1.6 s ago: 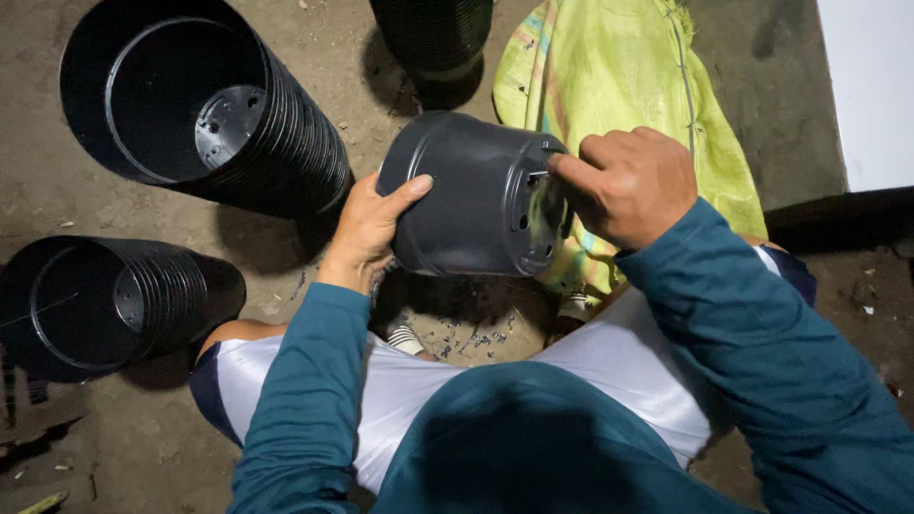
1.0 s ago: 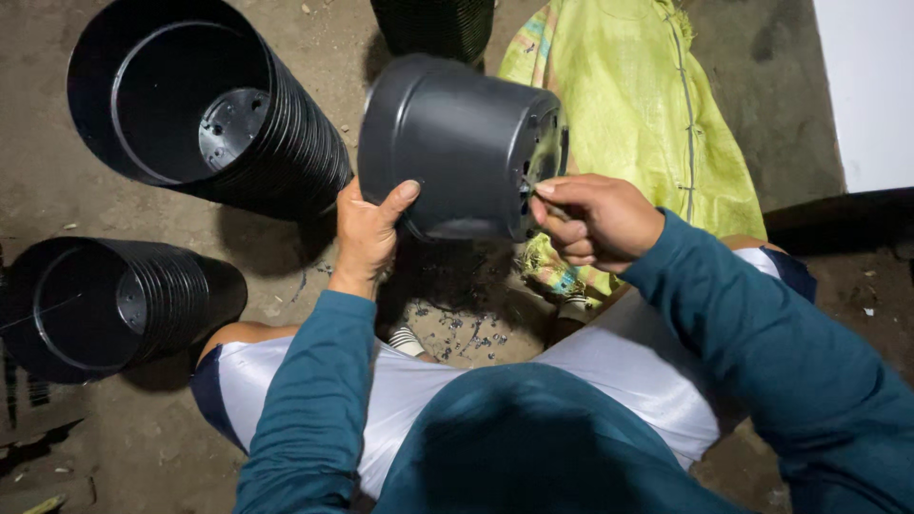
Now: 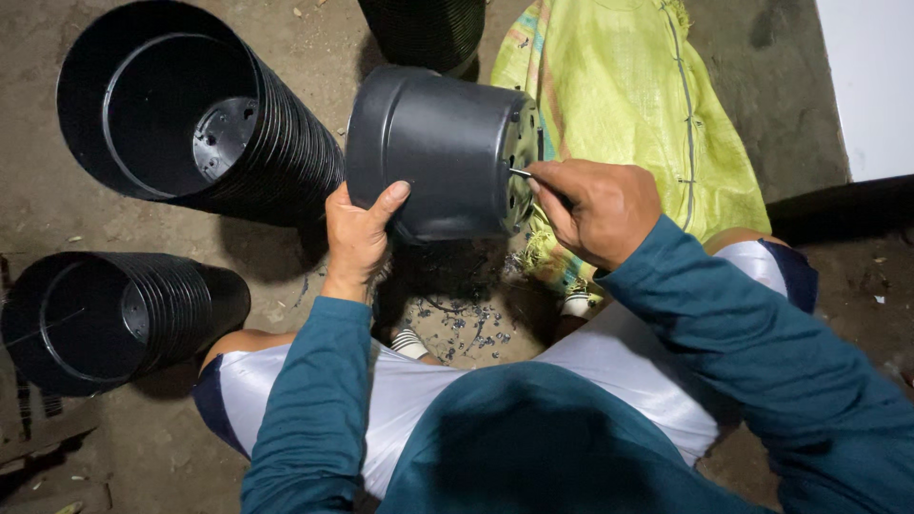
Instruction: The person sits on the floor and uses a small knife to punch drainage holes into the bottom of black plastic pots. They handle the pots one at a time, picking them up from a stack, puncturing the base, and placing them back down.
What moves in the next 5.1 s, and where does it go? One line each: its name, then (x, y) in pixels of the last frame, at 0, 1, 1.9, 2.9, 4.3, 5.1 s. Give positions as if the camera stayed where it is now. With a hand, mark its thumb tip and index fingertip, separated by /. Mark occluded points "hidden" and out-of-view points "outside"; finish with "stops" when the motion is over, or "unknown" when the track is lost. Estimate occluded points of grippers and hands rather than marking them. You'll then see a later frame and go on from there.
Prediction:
black plastic pot: (441, 154) (438, 158) (462, 179) (463, 191) (442, 164) (441, 172)
small knife: (537, 177) (538, 178) (600, 126) (563, 160) (549, 167) (577, 135)
left hand: (402, 187)/(399, 171) (403, 188)/(402, 172) (378, 180)/(396, 164) (392, 182)/(402, 172) (379, 183)/(382, 160) (369, 176)/(378, 156)
right hand: (532, 189)/(530, 174) (537, 183)/(538, 184) (590, 132)/(596, 127) (570, 172)/(530, 148) (560, 168)/(557, 174) (571, 148)/(573, 128)

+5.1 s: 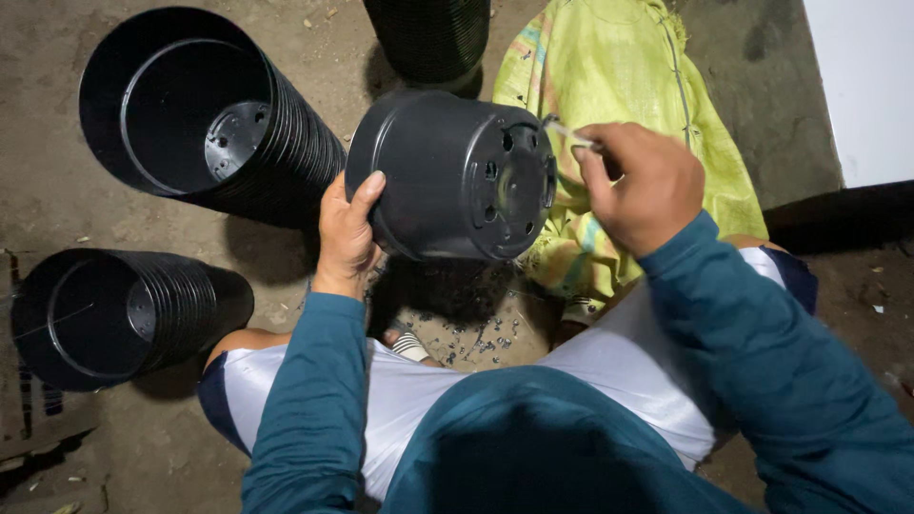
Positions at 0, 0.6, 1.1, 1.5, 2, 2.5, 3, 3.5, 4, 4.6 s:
black plastic pot: (450, 176) (447, 162) (431, 158) (431, 160) (430, 160) (414, 160) (407, 139) (413, 163) (422, 150) (400, 122)
small knife: (586, 143) (597, 126) (552, 173) (554, 172) (543, 177) (546, 203) (553, 186) (533, 209) (561, 169) (669, 92)
left hand: (379, 178)/(388, 159) (342, 165)/(361, 164) (336, 161)/(358, 144) (336, 160)/(362, 145) (344, 163)/(362, 145) (331, 165)/(342, 141) (329, 179)/(334, 145) (344, 170)/(350, 151) (334, 159)/(350, 142) (302, 152)/(312, 119)
right hand: (579, 155)/(582, 136) (584, 138)/(583, 134) (564, 178)/(558, 165) (564, 183)/(555, 165) (562, 189)/(544, 167) (546, 200)/(539, 224) (557, 181)/(538, 201) (543, 221)/(535, 204) (541, 194)/(546, 174) (623, 98)/(628, 118)

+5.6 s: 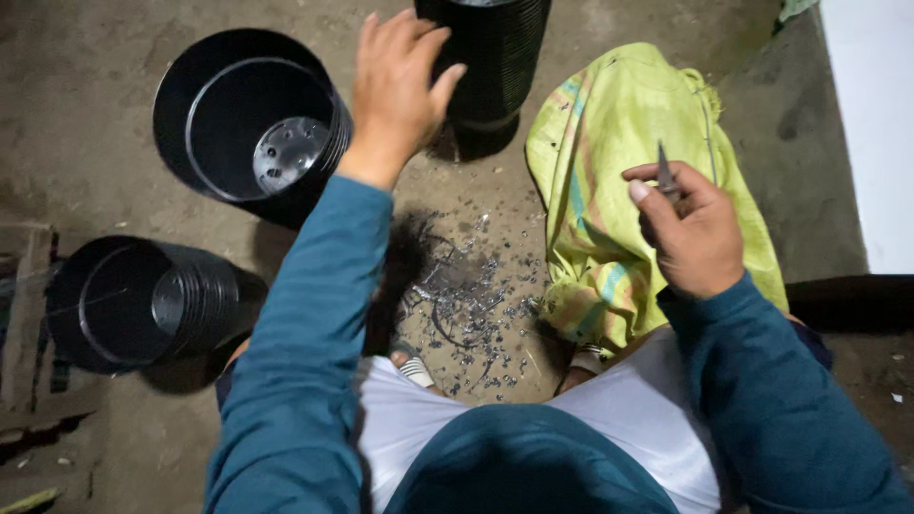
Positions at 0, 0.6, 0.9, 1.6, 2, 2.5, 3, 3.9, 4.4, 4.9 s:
black plastic pot: hidden outside (485, 36) (492, 198) (489, 214) (481, 223) (502, 170) (513, 224) (495, 209) (490, 222)
small knife: (667, 180) (669, 181) (681, 180) (638, 182) (574, 205) (574, 227) (580, 229) (614, 206) (583, 233) (536, 239)
left hand: (455, 69)/(440, 30) outside/(492, 4) unknown
right hand: (636, 189)/(630, 179) (638, 191)/(634, 192) (649, 192)/(642, 191) (644, 191)/(638, 176) (590, 227)/(578, 198) (576, 239)/(572, 224) (590, 217)/(570, 233) (598, 208)/(594, 210) (591, 241)/(587, 215) (561, 249)/(524, 235)

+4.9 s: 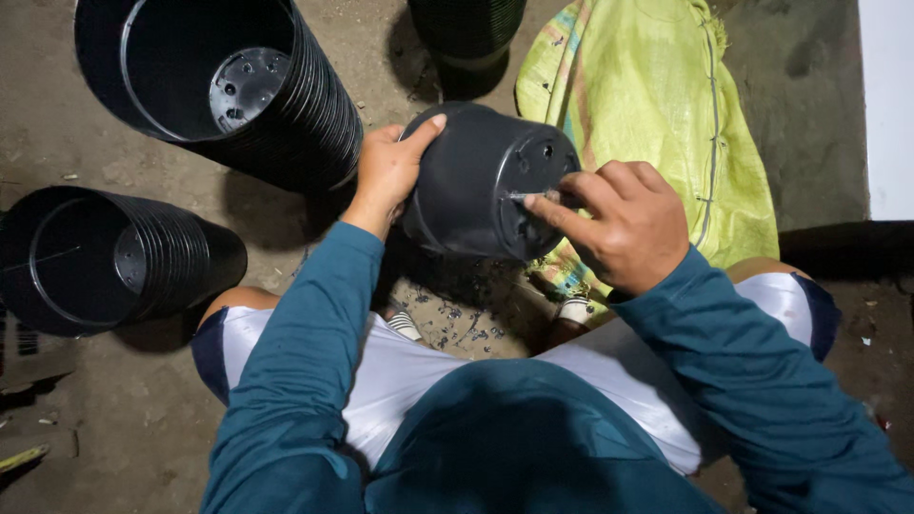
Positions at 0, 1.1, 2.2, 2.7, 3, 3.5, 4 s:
black plastic pot: (488, 181) (482, 97) (481, 137) (486, 140) (478, 129) (526, 104) (500, 180)
small knife: (543, 198) (545, 221) (642, 149) (616, 163) (598, 187) (657, 144) (594, 176)
left hand: (438, 119)/(436, 139) (402, 98)/(399, 106) (395, 100)/(397, 129) (404, 100)/(408, 114) (395, 95)/(391, 109) (397, 161)/(433, 148) (454, 148)/(458, 132)
right hand: (569, 209)/(530, 193) (560, 205)/(535, 225) (642, 161)/(643, 143) (614, 171)/(615, 166) (606, 180)/(584, 199) (674, 144)/(648, 154) (604, 190)/(601, 173)

